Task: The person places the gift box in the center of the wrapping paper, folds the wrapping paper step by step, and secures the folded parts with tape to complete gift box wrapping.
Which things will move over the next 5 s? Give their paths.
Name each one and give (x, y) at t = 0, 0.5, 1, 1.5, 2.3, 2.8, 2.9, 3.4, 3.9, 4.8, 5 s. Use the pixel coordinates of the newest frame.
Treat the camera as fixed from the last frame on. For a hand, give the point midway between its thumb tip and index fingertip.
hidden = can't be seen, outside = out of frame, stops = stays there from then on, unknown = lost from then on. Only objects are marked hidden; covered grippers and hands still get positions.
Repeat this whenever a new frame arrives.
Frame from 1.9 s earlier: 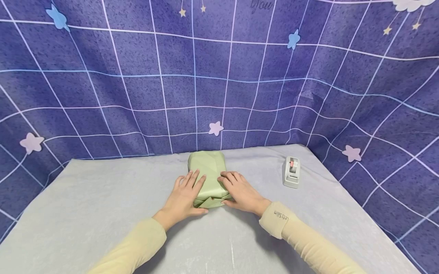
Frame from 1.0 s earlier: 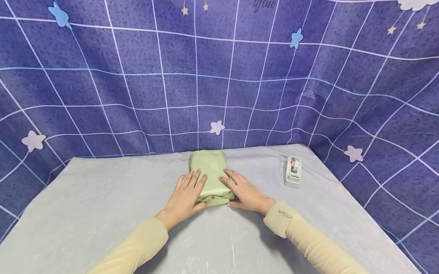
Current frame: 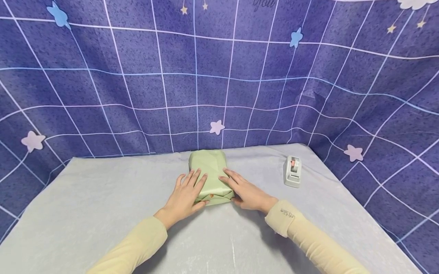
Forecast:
right hand: (221, 189) (221, 189) (214, 188) (214, 187) (214, 187) (214, 187) (214, 187) (214, 187) (214, 186) (242, 167) (262, 162)

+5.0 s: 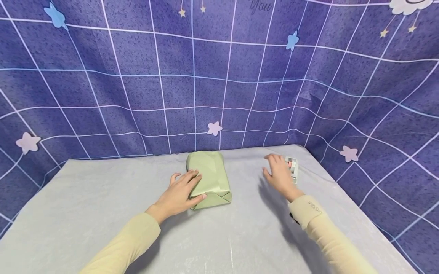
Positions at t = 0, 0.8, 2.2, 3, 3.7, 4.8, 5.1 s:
right hand: (259, 163) (288, 175) (286, 172) (290, 176) (289, 182) (291, 185) (282, 173)

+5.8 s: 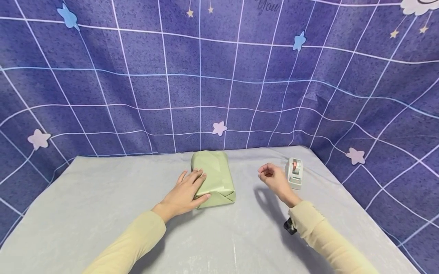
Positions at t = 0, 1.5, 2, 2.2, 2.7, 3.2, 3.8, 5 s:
piece of clear tape: (259, 174) (221, 190) (215, 192) stops
right hand: (255, 174) (218, 190) (212, 193) (212, 192) (211, 189) (210, 188) (210, 187) (215, 176)

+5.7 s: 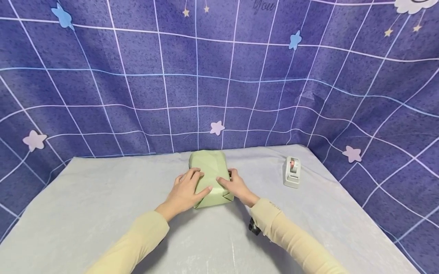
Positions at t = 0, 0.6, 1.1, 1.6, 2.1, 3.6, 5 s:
left hand: (203, 180) (192, 175) (193, 173) (191, 173) (193, 180) (190, 168) (189, 165)
right hand: (217, 174) (216, 173) (217, 170) (220, 173) (222, 178) (222, 164) (223, 163)

